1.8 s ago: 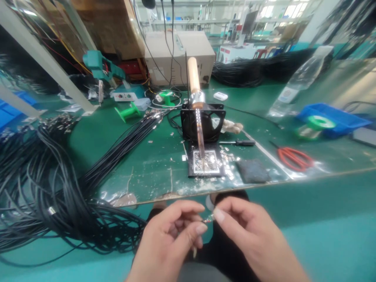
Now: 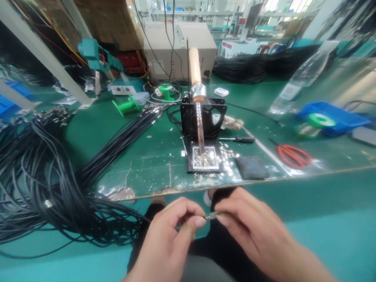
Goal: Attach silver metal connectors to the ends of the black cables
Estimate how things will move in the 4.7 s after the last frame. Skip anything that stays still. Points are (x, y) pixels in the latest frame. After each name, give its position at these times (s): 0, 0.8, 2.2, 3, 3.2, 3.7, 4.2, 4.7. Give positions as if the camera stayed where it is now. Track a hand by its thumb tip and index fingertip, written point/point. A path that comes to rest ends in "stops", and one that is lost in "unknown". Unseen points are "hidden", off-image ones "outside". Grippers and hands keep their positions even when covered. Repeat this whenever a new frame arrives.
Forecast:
black cable with small silver connector: (210, 216) (211, 214) (211, 203) (209, 193) (209, 194) (209, 185) (207, 174) (207, 169)
left hand: (204, 213)/(205, 226) (208, 214)/(208, 222) (212, 203)/(205, 211) (211, 192)/(200, 201) (211, 193)/(199, 201) (209, 185)/(199, 194) (207, 173)/(196, 182) (206, 168)/(195, 177)
right hand: (225, 214)/(218, 218) (215, 206)/(222, 227) (215, 199)/(219, 217) (213, 189)/(216, 204) (213, 189)/(217, 205) (227, 182)/(227, 192) (229, 180)/(222, 171) (218, 176)/(217, 178)

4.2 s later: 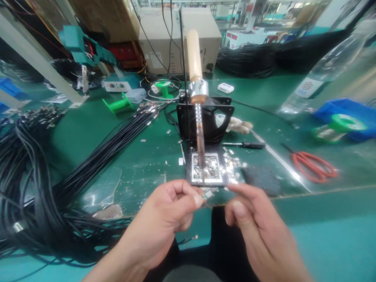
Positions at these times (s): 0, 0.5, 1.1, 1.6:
right hand: (236, 202)/(227, 189) (222, 196)/(220, 200) (217, 198)/(213, 200) (218, 196)/(213, 200)

